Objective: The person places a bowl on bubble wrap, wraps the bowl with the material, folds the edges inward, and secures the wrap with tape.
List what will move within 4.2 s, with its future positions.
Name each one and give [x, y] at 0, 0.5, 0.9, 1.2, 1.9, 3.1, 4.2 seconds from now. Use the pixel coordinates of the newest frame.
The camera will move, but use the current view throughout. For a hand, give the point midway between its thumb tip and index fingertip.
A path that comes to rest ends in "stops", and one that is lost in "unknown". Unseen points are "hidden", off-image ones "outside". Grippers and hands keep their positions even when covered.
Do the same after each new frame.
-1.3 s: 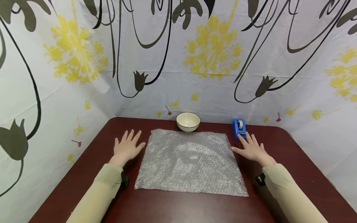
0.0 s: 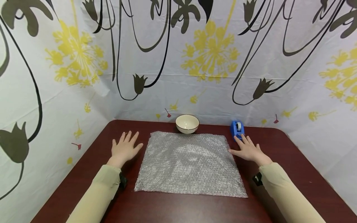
left hand: [143, 138] [143, 137] [145, 136] [148, 135] [169, 120] [182, 120] [181, 121]

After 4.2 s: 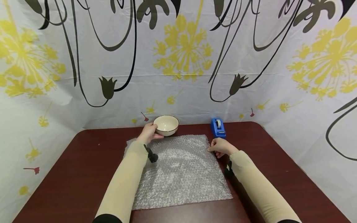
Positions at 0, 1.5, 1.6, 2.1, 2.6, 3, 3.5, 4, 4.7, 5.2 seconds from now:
cream bowl with dark rim: [166, 126] [169, 144] [170, 146] [173, 154] stops
left hand: [159, 125] [160, 143] [161, 145] [165, 152] stops
right hand: [214, 149] [213, 150] [214, 150] [214, 150] [214, 150] [214, 150] [211, 143] [205, 142] [200, 133] [187, 139]

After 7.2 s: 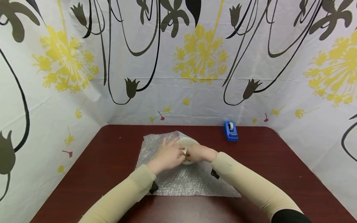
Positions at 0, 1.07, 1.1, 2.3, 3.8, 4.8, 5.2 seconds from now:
bubble wrap sheet: [183, 166] [184, 166] [184, 166] [176, 166] [175, 165] stops
left hand: [188, 157] [186, 160] [186, 160] [185, 160] [181, 162] [183, 158] [179, 150]
right hand: [191, 161] [217, 155] [218, 157] [205, 155] [196, 148] [192, 158] [192, 158]

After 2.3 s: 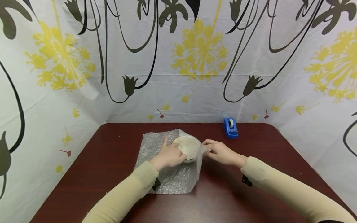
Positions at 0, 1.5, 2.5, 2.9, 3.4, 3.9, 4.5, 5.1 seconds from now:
bubble wrap sheet: [176, 165] [175, 163] [176, 163] [173, 162] [170, 161] [171, 161] [170, 160] [173, 162]
left hand: [185, 159] [181, 160] [183, 157] [179, 148] [157, 129] [157, 133] [164, 126] [185, 141]
right hand: [205, 153] [196, 146] [192, 156] stops

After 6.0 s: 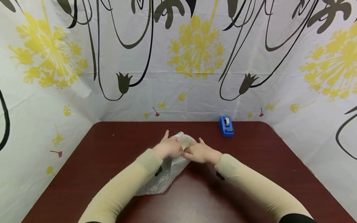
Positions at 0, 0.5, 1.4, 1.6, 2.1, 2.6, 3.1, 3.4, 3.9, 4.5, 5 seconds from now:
bubble wrap sheet: [171, 163] [170, 163] [170, 162] [170, 162] [169, 161] [169, 161] [169, 161] [170, 161] [175, 155] [180, 148] [180, 145]
left hand: [186, 154] [181, 156] [182, 155] [182, 154] [169, 139] [156, 148] [167, 148] [172, 154] [174, 158] [176, 151] [175, 145]
right hand: [186, 156] [186, 154] [184, 163] [184, 164] [184, 161] [184, 161] [183, 161] [180, 161] [180, 162] [180, 160] [181, 159]

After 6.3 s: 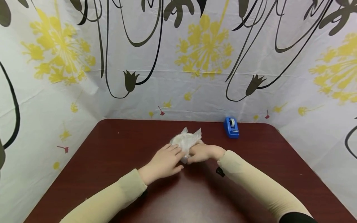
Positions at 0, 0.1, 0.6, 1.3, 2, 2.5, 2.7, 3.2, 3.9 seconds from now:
right hand: [194, 161] [195, 161] [193, 153] [191, 160] [191, 159] [200, 140] [211, 126] [237, 123] [239, 129]

